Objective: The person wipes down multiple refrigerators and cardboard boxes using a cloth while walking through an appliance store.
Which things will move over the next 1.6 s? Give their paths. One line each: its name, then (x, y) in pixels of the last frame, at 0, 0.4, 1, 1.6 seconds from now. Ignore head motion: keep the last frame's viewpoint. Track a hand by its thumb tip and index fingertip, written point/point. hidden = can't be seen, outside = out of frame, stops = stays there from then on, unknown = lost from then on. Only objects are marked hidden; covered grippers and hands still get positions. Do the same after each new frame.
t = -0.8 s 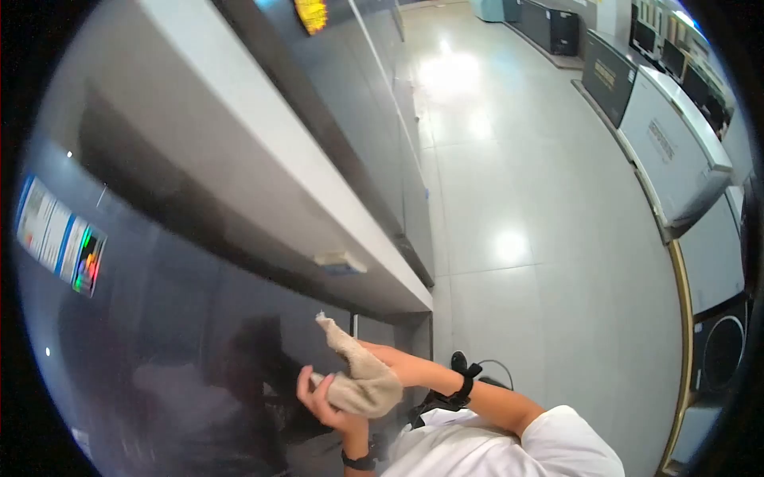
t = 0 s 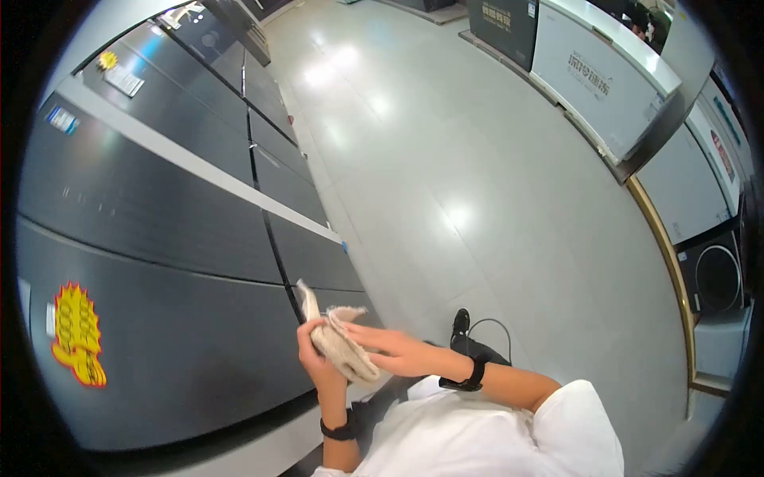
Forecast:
beige cloth: (340, 346) (379, 196) (408, 49) (458, 2)
left hand: (337, 334)/(323, 328) (376, 184)/(369, 179) (404, 49)/(398, 47) (439, 5)/(437, 5)
right hand: (367, 353)/(345, 325) (385, 200)/(371, 181) (420, 45)/(412, 43) outside

